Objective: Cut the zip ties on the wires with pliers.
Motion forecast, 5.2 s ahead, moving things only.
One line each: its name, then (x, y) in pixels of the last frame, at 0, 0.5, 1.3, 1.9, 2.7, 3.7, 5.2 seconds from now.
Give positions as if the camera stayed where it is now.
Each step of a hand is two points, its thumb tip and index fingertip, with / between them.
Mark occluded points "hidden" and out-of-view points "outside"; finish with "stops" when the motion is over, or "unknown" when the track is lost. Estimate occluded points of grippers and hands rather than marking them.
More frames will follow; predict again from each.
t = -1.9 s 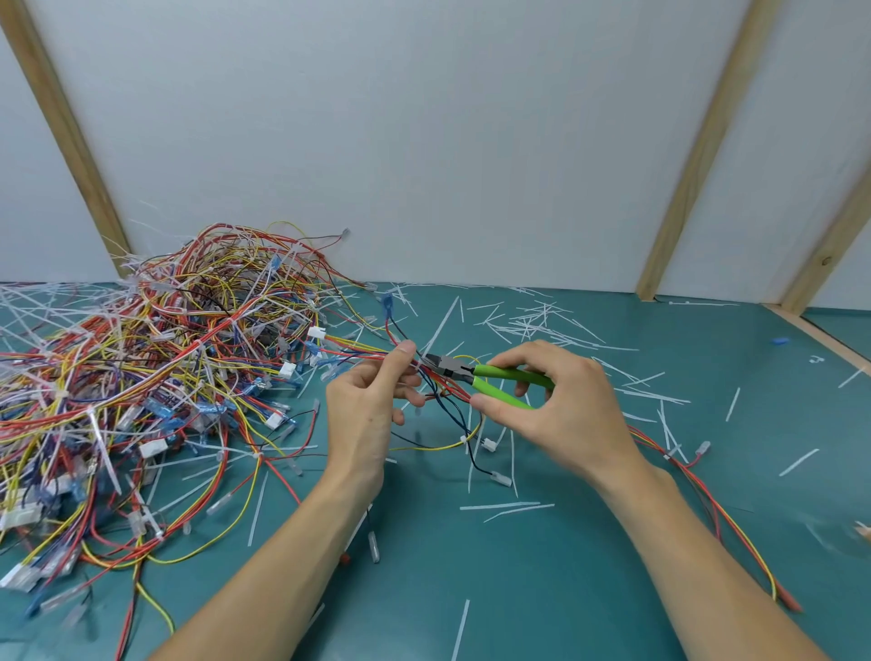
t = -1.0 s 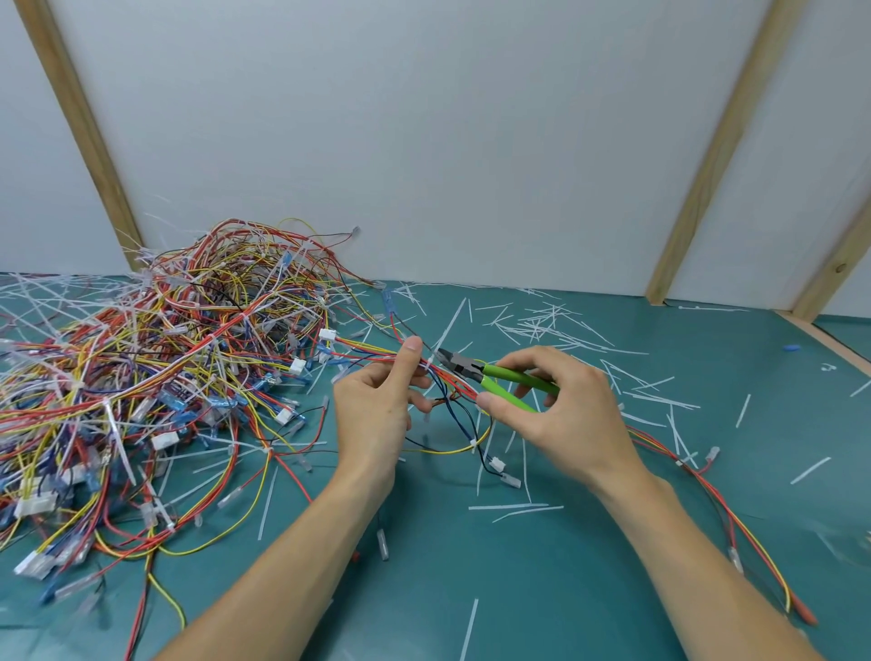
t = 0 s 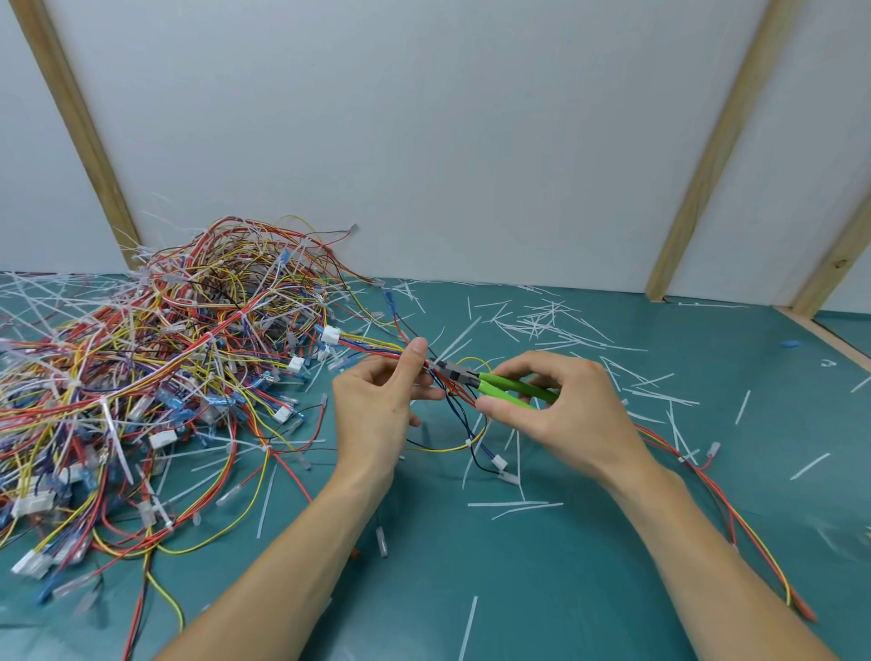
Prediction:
green-handled cutting pliers: (491, 384) (489, 385) (491, 388) (528, 347) (545, 337) (529, 347) (505, 361)
multicolored wire harness with zip ties: (461, 393) (461, 396) (466, 400) (481, 399) (495, 427) (493, 420) (483, 419)
left hand: (421, 339)/(425, 372) (412, 338)/(419, 374) (412, 338)/(420, 373) (408, 332)/(420, 369) (430, 344)/(453, 375) (427, 340)/(461, 359) (478, 386)/(481, 375)
right hand: (480, 402)/(492, 386) (477, 403)/(494, 387) (478, 403)/(497, 395) (506, 369)/(522, 365) (510, 367)/(527, 351) (489, 379)/(497, 360) (475, 388)/(501, 368)

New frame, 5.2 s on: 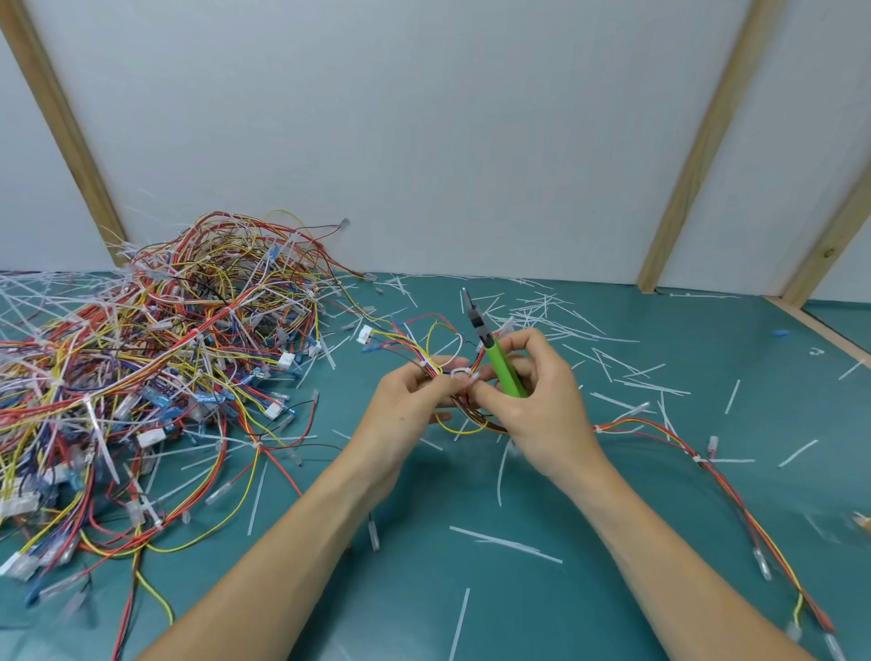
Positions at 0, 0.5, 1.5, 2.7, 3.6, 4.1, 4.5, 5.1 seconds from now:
green-handled cutting pliers: (495, 353) (490, 357) (516, 364) (505, 380) (506, 383) (527, 353) (600, 296) (503, 362)
multicolored wire harness with zip ties: (474, 412) (468, 434) (475, 427) (465, 434) (468, 435) (469, 432) (480, 415) (471, 389)
left hand: (469, 378)/(472, 368) (463, 395)/(468, 383) (460, 393)/(461, 392) (442, 388)/(448, 398) (443, 388)/(449, 397) (444, 383)/(446, 391) (437, 352)/(446, 361) (430, 352)/(438, 333)
right hand: (465, 381)/(491, 360) (472, 387)/(498, 357) (482, 387)/(497, 380) (499, 402)/(506, 366) (508, 406)/(515, 379) (506, 367)/(532, 361) (570, 321)/(579, 306) (488, 387)/(491, 380)

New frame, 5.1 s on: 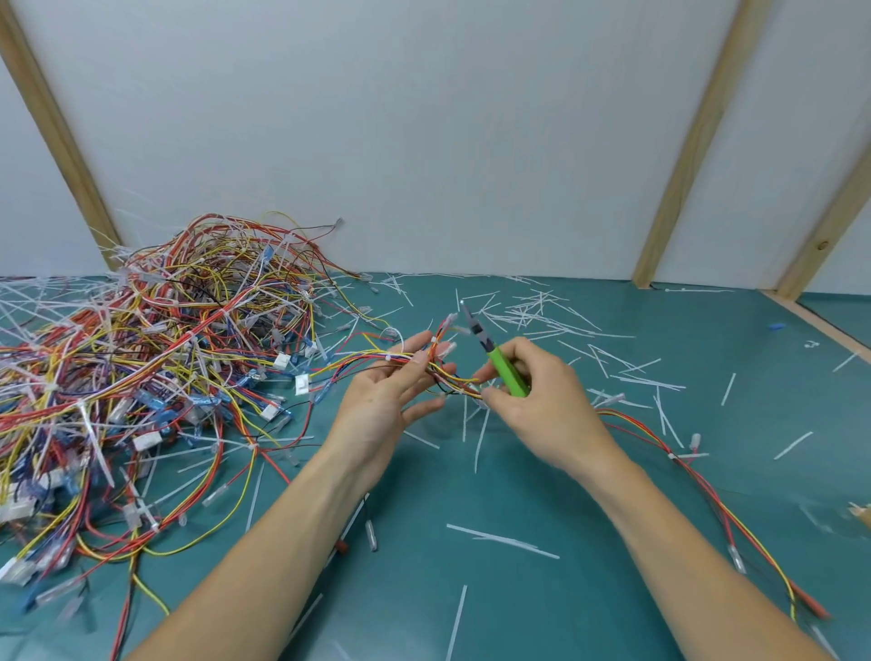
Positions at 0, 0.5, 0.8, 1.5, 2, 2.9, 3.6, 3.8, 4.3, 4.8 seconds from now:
green-handled cutting pliers: (498, 360) (499, 358) (529, 339) (518, 349) (496, 361) (509, 376) stops
multicolored wire harness with zip ties: (467, 387) (461, 379) (474, 354) (476, 369) (465, 390) (458, 380) stops
left hand: (425, 351)/(433, 332) (420, 353)/(429, 335) (435, 384)/(440, 357) (452, 382)/(454, 356) (461, 370)/(454, 374) (447, 373)/(445, 372) (449, 381)/(445, 379) stops
right hand: (483, 385)/(486, 378) (474, 394)/(488, 381) (492, 368)/(509, 362) (479, 380)/(494, 369) (464, 395)/(480, 384) (493, 404)/(499, 367) (489, 392)/(497, 363) stops

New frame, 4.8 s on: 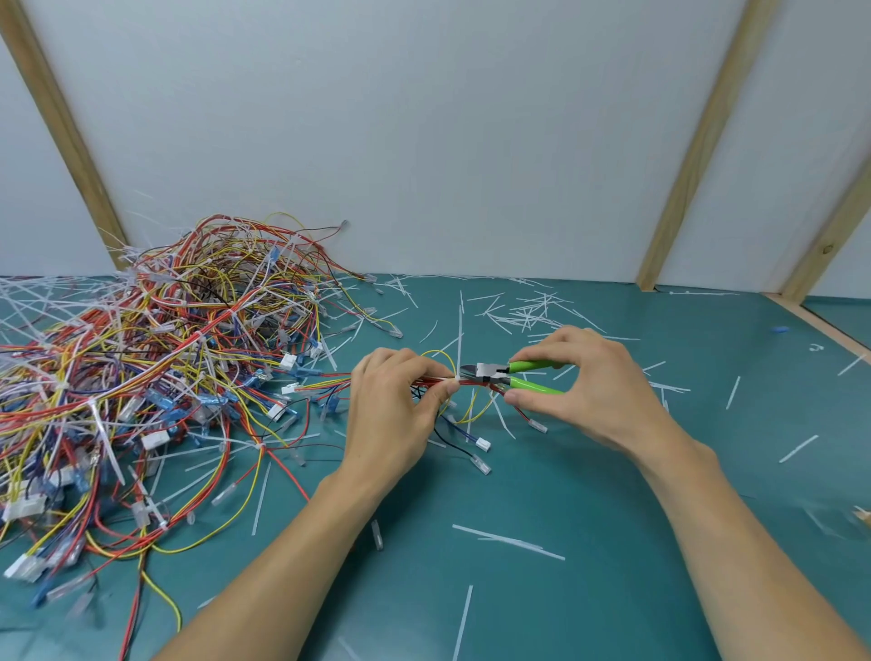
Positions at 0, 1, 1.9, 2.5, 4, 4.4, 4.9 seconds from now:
green-handled cutting pliers: (517, 375) (513, 380) (513, 382) (559, 308) (507, 350) (556, 302) (514, 359)
multicolored wire harness with zip ties: (464, 384) (458, 384) (454, 383) (472, 368) (470, 391) (457, 359) (451, 369)
left hand: (455, 382)/(451, 379) (454, 384)/(449, 381) (453, 382)/(451, 379) (448, 360)/(447, 351) (476, 389)/(463, 385) (447, 359)/(446, 361) (448, 369)/(448, 369)
right hand: (500, 391)/(507, 364) (496, 397)/(503, 372) (501, 396)/(503, 373) (555, 312)/(552, 333) (486, 364)/(502, 358) (534, 312)/(542, 294) (496, 377)/(509, 348)

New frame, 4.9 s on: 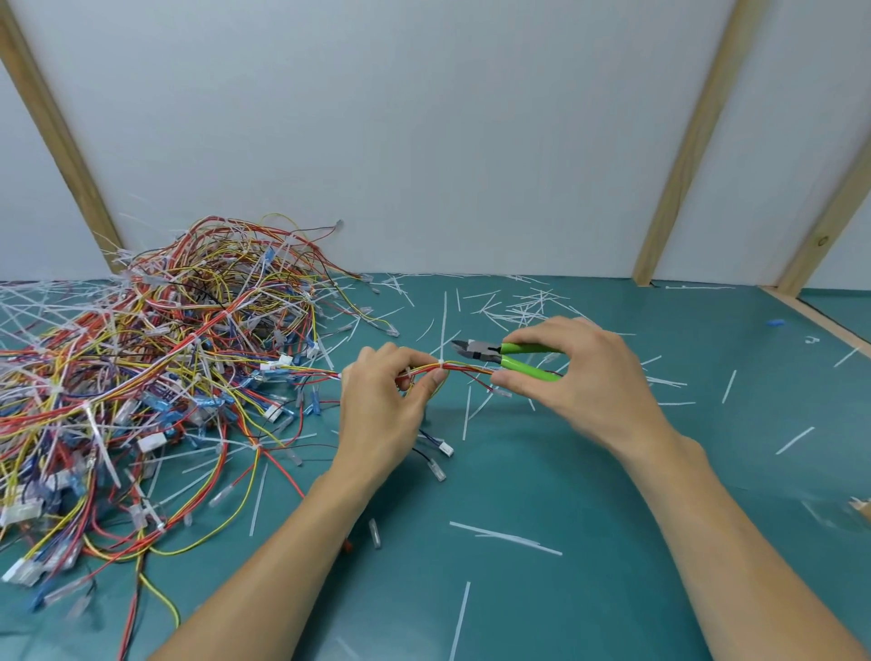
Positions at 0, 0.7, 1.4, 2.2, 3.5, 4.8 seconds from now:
green-handled cutting pliers: (509, 356) (503, 370) (501, 374) (541, 322) (501, 350) (511, 385)
multicolored wire harness with zip ties: (446, 367) (444, 372) (442, 374) (448, 348) (453, 371) (446, 390)
left hand: (444, 367)/(443, 367) (448, 374)/(450, 367) (448, 376)/(449, 374) (424, 345)/(425, 348) (470, 380)/(457, 370) (443, 381)/(447, 405)
right hand: (491, 375)/(504, 345) (484, 389)/(493, 357) (487, 394)/(505, 374) (522, 331)/(530, 329) (489, 371)/(500, 349) (498, 402)/(505, 374)

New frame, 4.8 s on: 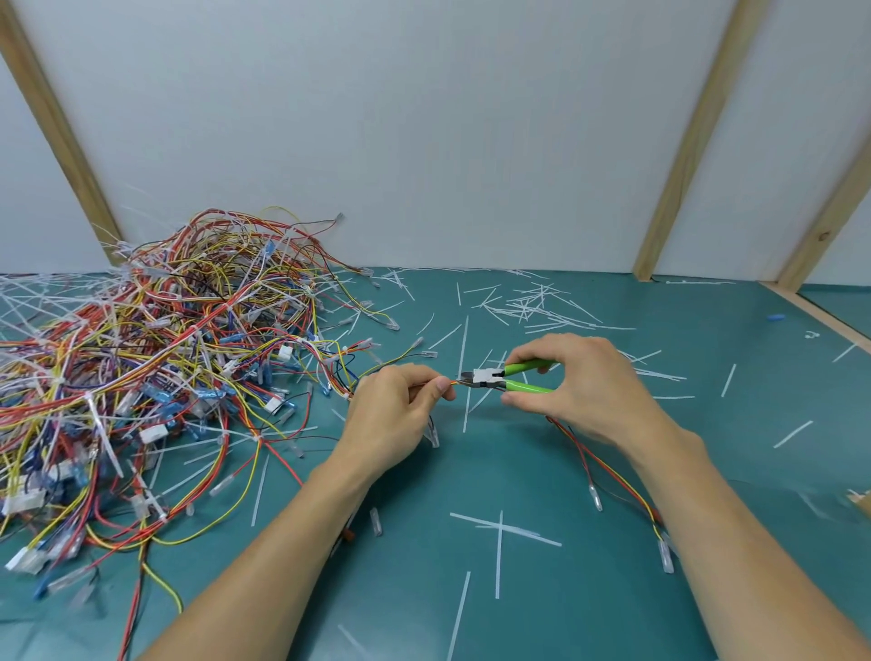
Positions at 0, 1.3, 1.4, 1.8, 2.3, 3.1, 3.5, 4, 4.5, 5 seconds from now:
green-handled cutting pliers: (512, 377) (513, 383) (512, 381) (555, 299) (584, 322) (503, 359) (527, 351) (533, 346) (534, 356) (537, 345)
multicolored wire harness with zip ties: (446, 383) (447, 384) (448, 383) (449, 366) (418, 349) (468, 396) (480, 418) (486, 425) (485, 408) (471, 378)
left hand: (443, 374)/(447, 397) (443, 374)/(446, 397) (444, 373)/(446, 395) (436, 362)/(442, 382) (407, 349)/(409, 370) (448, 397)/(464, 385) (483, 408)/(474, 412) (488, 405)/(486, 414) (482, 397)/(482, 401) (465, 369)/(473, 381)
right hand: (499, 394)/(506, 367) (497, 397)/(500, 371) (498, 397)/(501, 372) (553, 300)/(552, 329) (542, 337)/(559, 335) (483, 400)/(498, 385) (522, 394)/(520, 361) (521, 386)/(521, 373) (513, 396)/(517, 381) (503, 372)/(517, 360)

